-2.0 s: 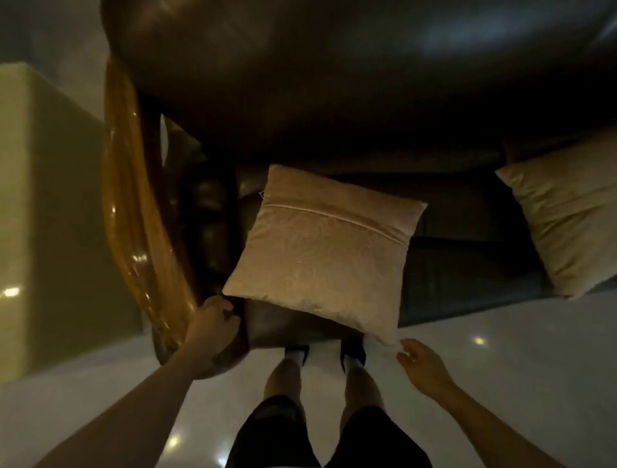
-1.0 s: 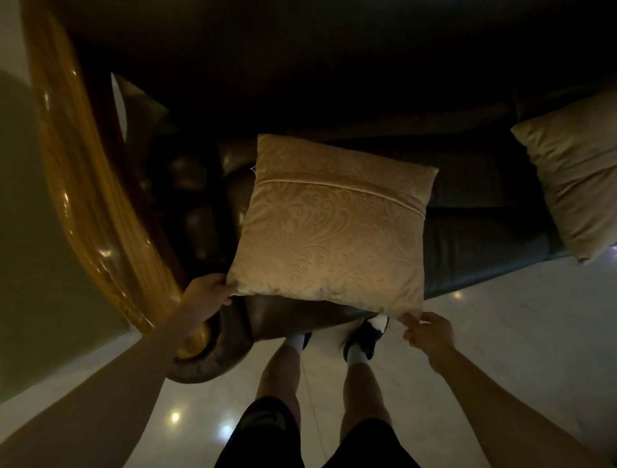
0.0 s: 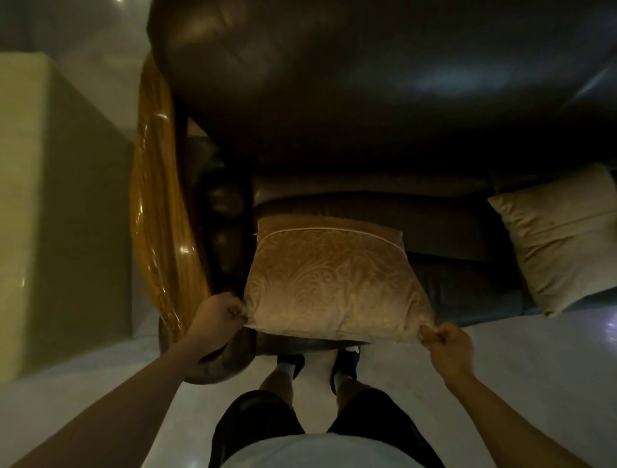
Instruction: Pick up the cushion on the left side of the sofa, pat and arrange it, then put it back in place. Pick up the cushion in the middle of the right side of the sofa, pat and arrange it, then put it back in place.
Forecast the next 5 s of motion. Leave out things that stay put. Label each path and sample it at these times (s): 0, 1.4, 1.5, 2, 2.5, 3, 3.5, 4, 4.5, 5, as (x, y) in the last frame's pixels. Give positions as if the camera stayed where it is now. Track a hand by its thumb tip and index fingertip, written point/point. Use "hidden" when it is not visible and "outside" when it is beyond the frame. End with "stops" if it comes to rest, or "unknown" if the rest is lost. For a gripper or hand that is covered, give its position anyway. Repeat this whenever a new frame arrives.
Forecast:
beige velvet cushion: (335, 282) (360, 225) (360, 229) (356, 197) (345, 170) (331, 153) stops
left hand: (245, 318)/(248, 316) (288, 256)/(288, 249) (287, 255)/(288, 247) (268, 187)/(274, 185) (262, 133)/(269, 138) (301, 151)/(308, 149) (400, 208)/(392, 192) (458, 276)/(460, 245) (551, 312)/(556, 285) outside
right hand: (423, 331)/(437, 347) (469, 217)/(486, 230) (464, 222)/(481, 234) (458, 164)/(456, 169) (450, 124)/(440, 126) (444, 151)/(438, 147) (451, 206)/(448, 191) (491, 298)/(493, 270) (591, 342)/(598, 315) outside

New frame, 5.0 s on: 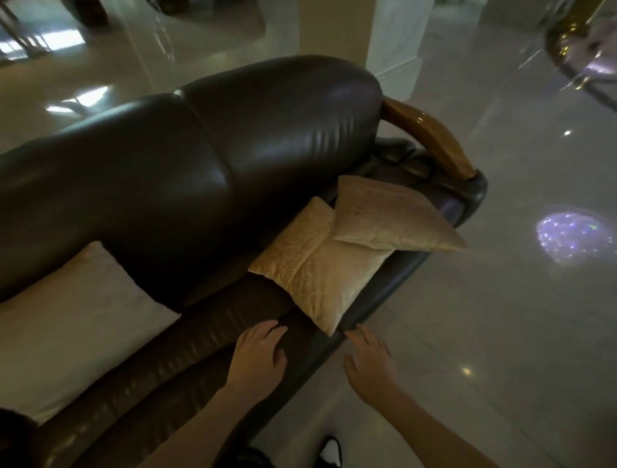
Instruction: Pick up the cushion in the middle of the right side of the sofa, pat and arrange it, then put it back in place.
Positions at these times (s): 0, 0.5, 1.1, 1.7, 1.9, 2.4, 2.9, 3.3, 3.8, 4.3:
beige velvet cushion: (318, 265) (318, 265) (318, 265) (315, 255) (316, 256) (313, 236) (312, 229) (310, 225) (307, 245) (304, 243)
left hand: (282, 347)/(286, 322) (312, 319)/(311, 309) (327, 324)/(315, 319) (331, 314)/(312, 311) (329, 309)/(312, 304) (336, 254)/(334, 251) (349, 229)/(330, 213) (309, 208)/(309, 198) (283, 201)/(283, 194) (253, 230)/(255, 228)
right hand: (348, 355)/(345, 332) (362, 321)/(357, 304) (348, 296)/(341, 284) (351, 293)/(333, 269) (351, 292)/(333, 264) (347, 271)/(336, 238) (353, 239)/(343, 235) (343, 237)/(338, 218) (377, 242)/(368, 233) (367, 215)/(365, 210)

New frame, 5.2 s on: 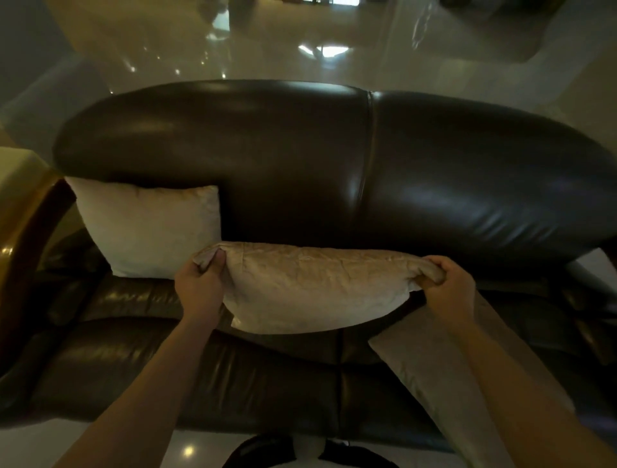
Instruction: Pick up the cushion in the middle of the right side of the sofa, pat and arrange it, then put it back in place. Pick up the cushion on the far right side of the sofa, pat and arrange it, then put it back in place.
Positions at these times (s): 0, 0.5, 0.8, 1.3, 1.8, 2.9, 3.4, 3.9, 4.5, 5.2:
beige velvet cushion: (316, 287) (335, 264) (348, 252) (351, 255) (347, 251) (344, 245) stops
left hand: (220, 250)/(223, 252) (253, 221)/(255, 231) (280, 208)/(282, 210) (294, 208)/(295, 210) (296, 207)/(284, 211) (324, 246)/(314, 226) (362, 304)/(355, 275) (369, 355)/(366, 323) (422, 391)/(420, 362) (402, 365)/(395, 346)
right hand: (416, 277)/(418, 263) (428, 248)/(427, 232) (432, 238)/(432, 226) (426, 234)/(423, 229) (415, 223)/(420, 213) (410, 251)/(420, 229) (413, 316)/(421, 287) (456, 395)/(460, 367) outside outside

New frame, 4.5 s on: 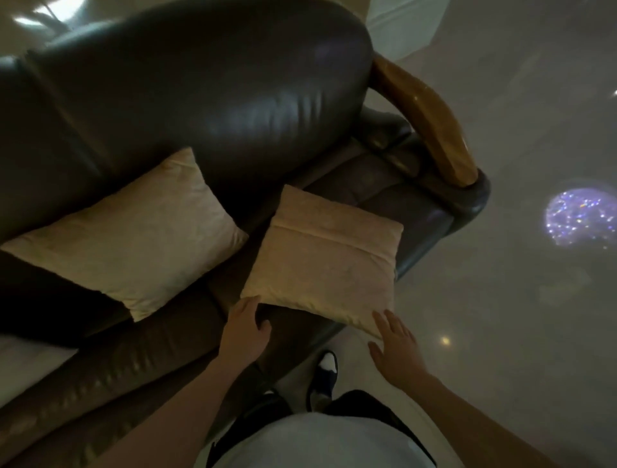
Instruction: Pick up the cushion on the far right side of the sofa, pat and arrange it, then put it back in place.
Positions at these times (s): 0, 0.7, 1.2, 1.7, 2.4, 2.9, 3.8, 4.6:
tan velvet cushion: (328, 259) (328, 259) (330, 258) (331, 261) (328, 275) (343, 281) (392, 220) (372, 178)
left hand: (267, 318)/(259, 295) (260, 303)/(251, 290) (253, 296)/(243, 279) (267, 294)/(250, 284) (258, 297)/(248, 298) (266, 294)/(257, 291) (347, 245)/(350, 246) (338, 197)/(336, 199)
right hand: (370, 340)/(377, 309) (381, 337)/(394, 322) (370, 334)/(389, 327) (369, 330)/(388, 329) (387, 321)/(403, 329) (418, 305)/(427, 309) (514, 220)/(511, 223) (456, 129)/(457, 129)

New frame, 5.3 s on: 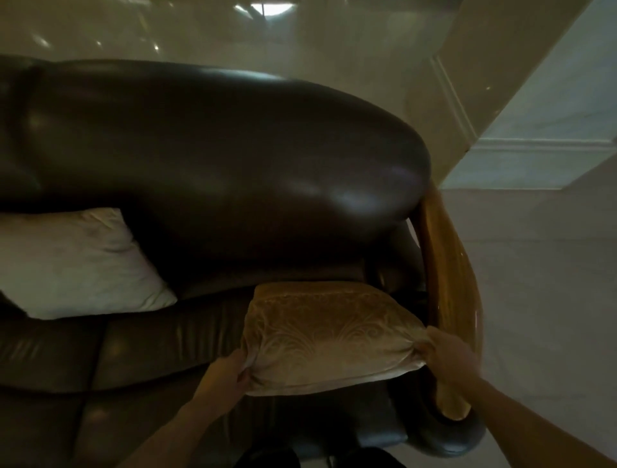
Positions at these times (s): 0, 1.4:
tan velvet cushion: (328, 338) (344, 251)
left hand: (247, 369)/(247, 368) (277, 232)/(266, 225)
right hand: (422, 340)/(422, 347) (416, 232)/(412, 241)

